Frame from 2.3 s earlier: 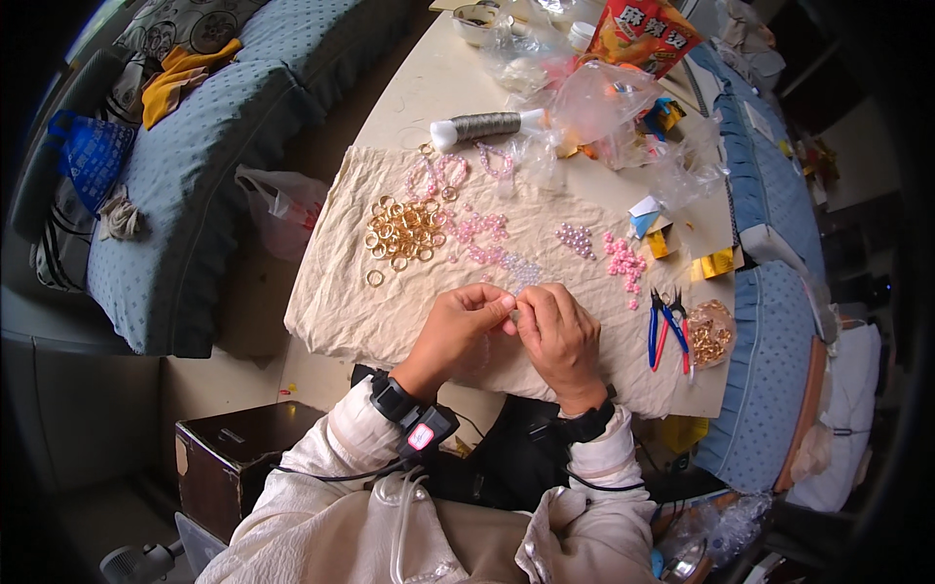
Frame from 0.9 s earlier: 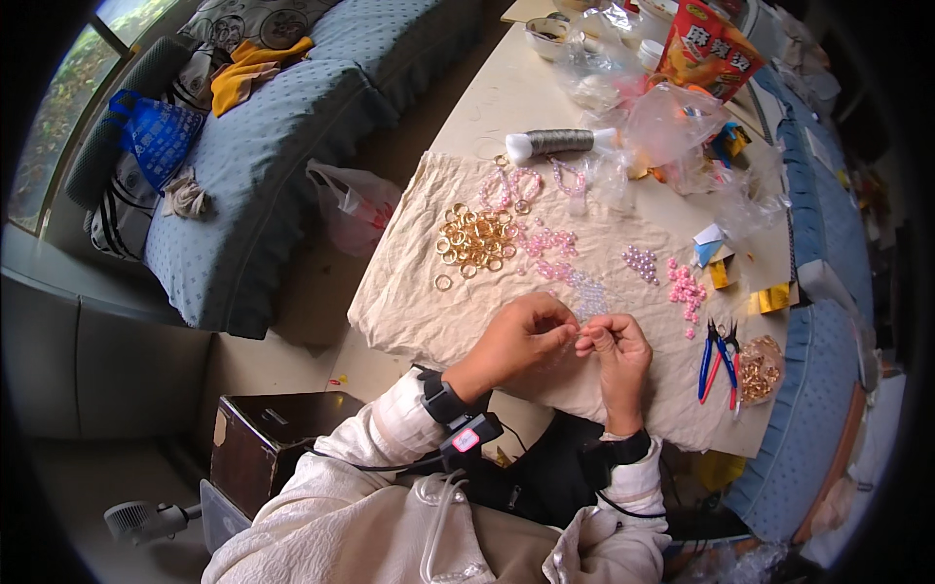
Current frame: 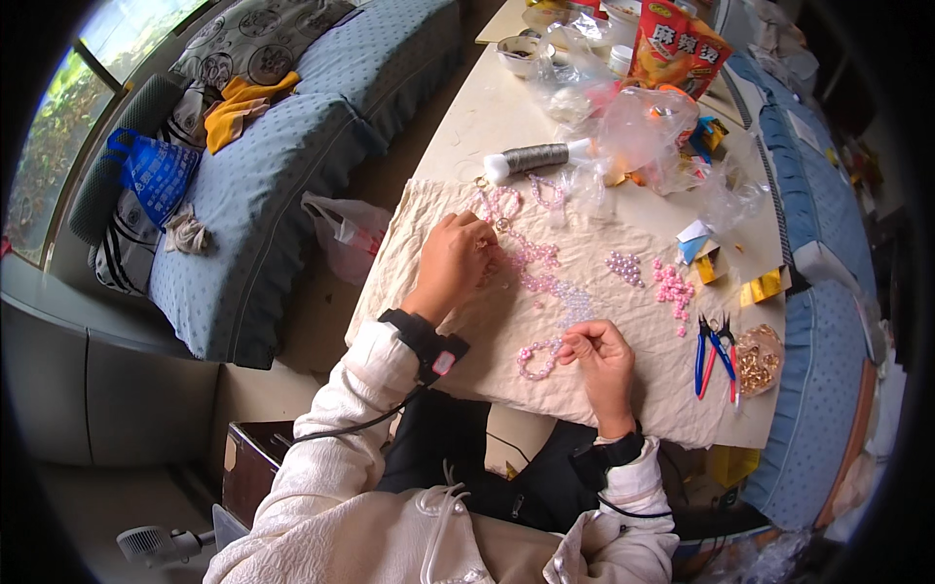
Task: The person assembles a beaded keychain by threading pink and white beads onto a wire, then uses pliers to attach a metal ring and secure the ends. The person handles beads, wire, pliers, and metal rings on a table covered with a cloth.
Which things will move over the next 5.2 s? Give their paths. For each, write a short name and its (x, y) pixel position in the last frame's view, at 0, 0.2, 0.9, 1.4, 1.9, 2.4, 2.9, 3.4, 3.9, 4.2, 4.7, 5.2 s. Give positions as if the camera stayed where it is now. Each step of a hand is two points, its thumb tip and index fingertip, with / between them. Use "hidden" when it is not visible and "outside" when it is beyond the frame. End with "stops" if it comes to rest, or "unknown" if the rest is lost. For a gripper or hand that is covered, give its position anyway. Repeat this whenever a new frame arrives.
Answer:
gold metal key ring: hidden (491, 240) (550, 333) (553, 332) (557, 332) hidden hidden hidden hidden (554, 338) stops
left hand: (487, 246)/(487, 242) (488, 243)/(486, 242) (541, 323)/(543, 317) (545, 322)/(545, 317) (552, 326)/(553, 321) (558, 337)/(559, 334) (560, 335)/(560, 332) (568, 349)/(566, 333) (554, 335)/(556, 335) (552, 335)/(551, 336) stops

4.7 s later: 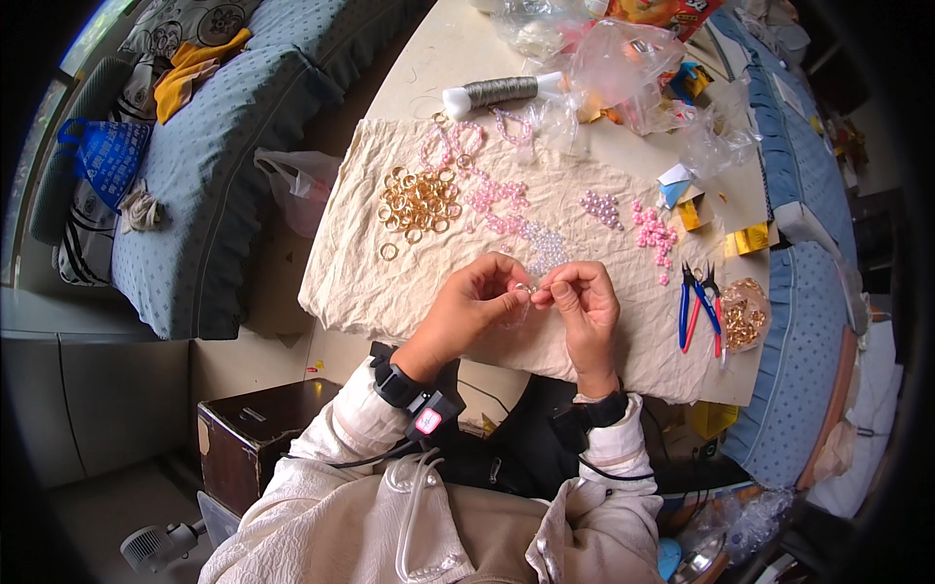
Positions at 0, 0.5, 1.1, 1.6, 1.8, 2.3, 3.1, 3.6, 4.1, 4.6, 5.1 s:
pink and white beaded wire loop: (513, 311) (515, 312) (506, 329) (504, 339) (507, 339) (507, 331) (506, 318) (508, 322) stops
left hand: (524, 290)/(525, 282) (523, 284)/(518, 285) (520, 303)/(521, 297) (520, 313)/(513, 313) (522, 312)/(520, 311) (522, 313)/(521, 310) (512, 305)/(518, 289) (513, 307)/(517, 298) stops
right hand: (558, 282)/(556, 277) (552, 286)/(552, 280) (547, 291)/(555, 287) (534, 310)/(541, 309) (533, 313)/(543, 312) (533, 316)/(537, 311) stops

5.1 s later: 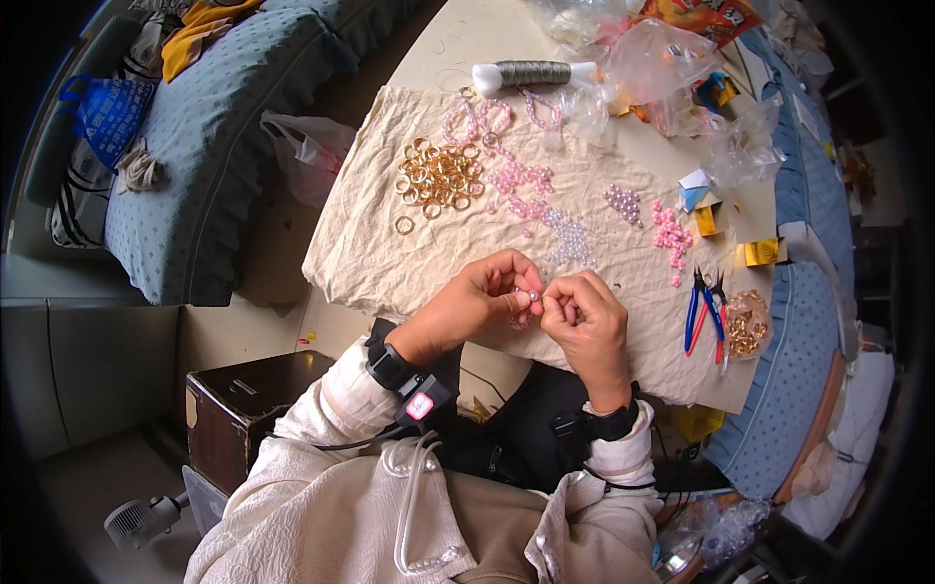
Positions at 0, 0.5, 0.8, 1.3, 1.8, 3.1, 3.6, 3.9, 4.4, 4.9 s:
left hand: (531, 297)/(538, 286) (530, 299)/(538, 288) (531, 301)/(539, 289) (532, 300)/(529, 290) (531, 304)/(526, 291) (527, 302)/(541, 295) (533, 292)/(542, 289) (531, 293)/(538, 289) (524, 284)/(529, 282) (521, 273)/(521, 272)
right hand: (550, 299)/(553, 295) (550, 299)/(553, 297) (549, 298)/(552, 299) (546, 301)/(547, 293) (546, 304)/(548, 300) (544, 304)/(553, 304) (541, 307)/(556, 310) (542, 302)/(555, 308) (538, 288)/(554, 291) (550, 283)/(559, 274)

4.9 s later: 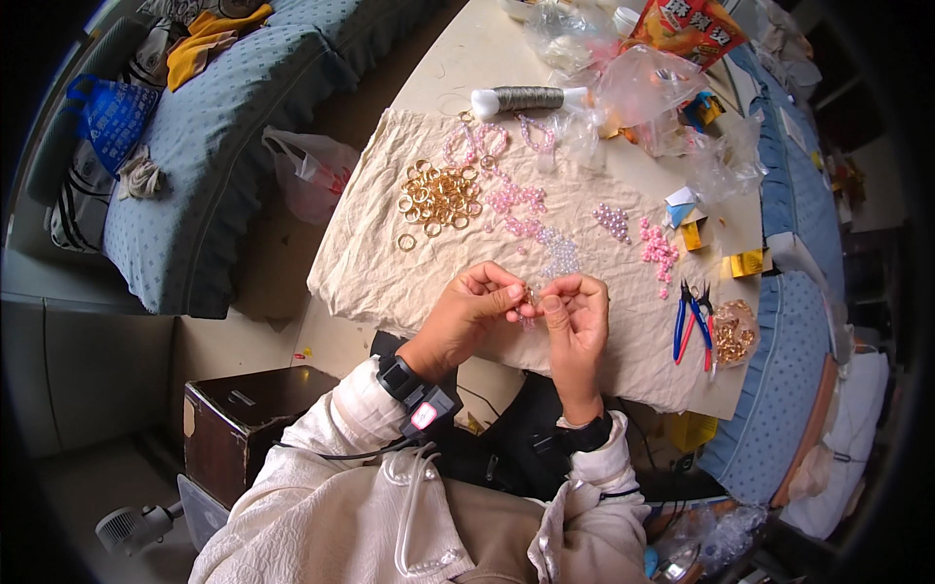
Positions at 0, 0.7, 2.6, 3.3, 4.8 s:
pink and white beaded wire loop: (524, 314) (523, 315) (502, 361) (541, 317) (512, 307)
red-handled pliers: (698, 324) (698, 324) (698, 324) (698, 324) (729, 327)
left hand: (516, 288)/(516, 287) (523, 300)/(529, 293) (531, 340)/(530, 350) (541, 337)/(552, 319) (486, 282)/(486, 283)
right hand: (544, 296)/(552, 288) (538, 306)/(541, 305) (542, 332)/(539, 328) (561, 318)/(551, 316) (709, 335)/(712, 335)

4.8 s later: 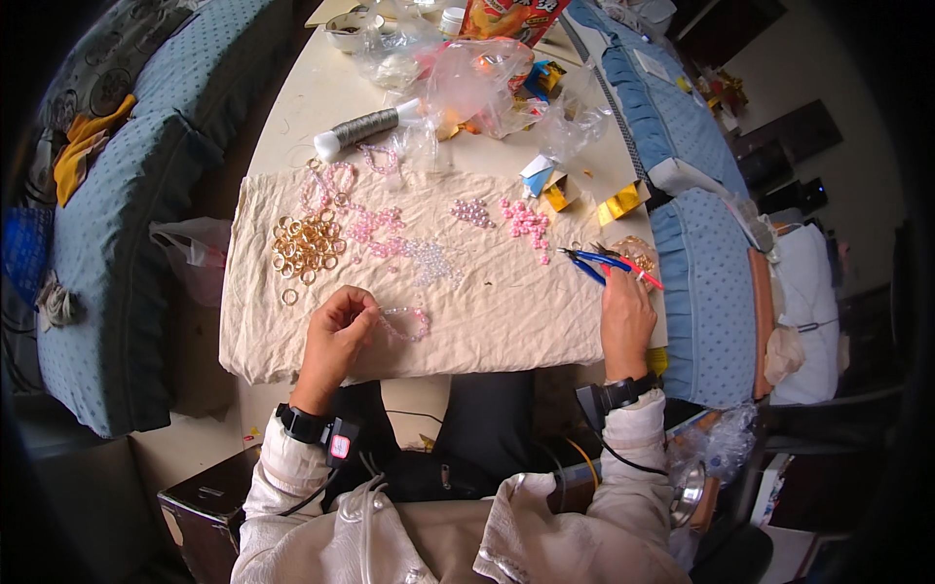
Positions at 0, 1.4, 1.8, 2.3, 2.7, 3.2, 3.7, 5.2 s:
red-handled pliers: (624, 264) (506, 322) (515, 311) (442, 313) (433, 315) (450, 311) (450, 313) (454, 319)
blue-handled wire cutters: (590, 261) (584, 296) stops
left hand: (374, 309)/(374, 309) (374, 299)/(376, 302) (379, 302)/(386, 303) (382, 304)/(391, 303) (386, 306)/(394, 304) (381, 310)/(393, 289) (387, 309)/(399, 301) (402, 317)/(401, 316)
right hand: (609, 279)/(611, 278) (520, 351)/(524, 294) (522, 336)/(535, 291) (460, 338)/(462, 287) (451, 337)/(446, 292) (465, 330)/(459, 293) (465, 333)/(459, 297) (467, 336)/(464, 302)

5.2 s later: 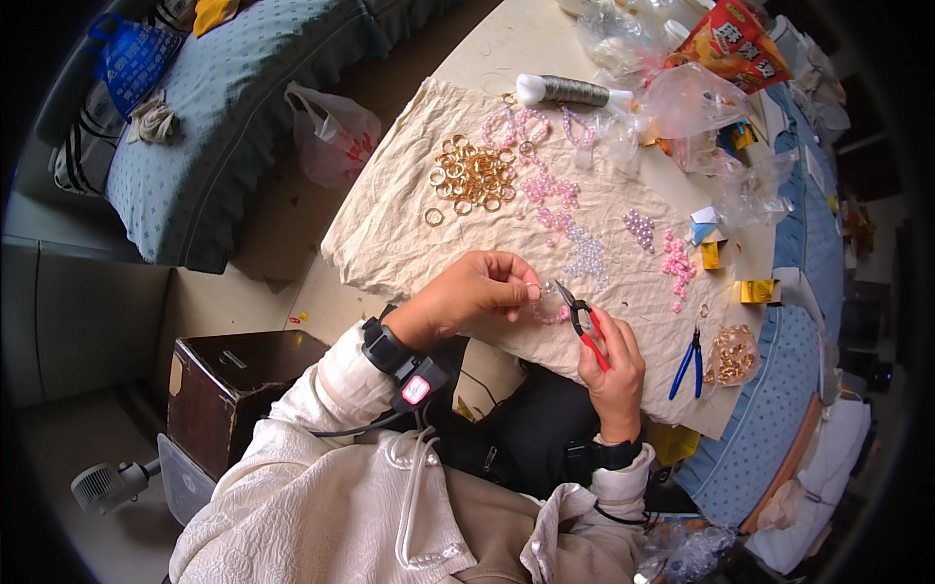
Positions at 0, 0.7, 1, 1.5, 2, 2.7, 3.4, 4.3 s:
left hand: (536, 294)/(534, 291) (544, 291)/(538, 290) (541, 293)/(530, 288) (543, 287)/(520, 279) (535, 280)/(539, 271) (534, 285)/(524, 278) stops
right hand: (582, 342)/(595, 309) (584, 350)/(605, 315) (588, 349)/(609, 314) (582, 352)/(600, 315) (583, 349)/(599, 314) (581, 356)/(596, 321) stops

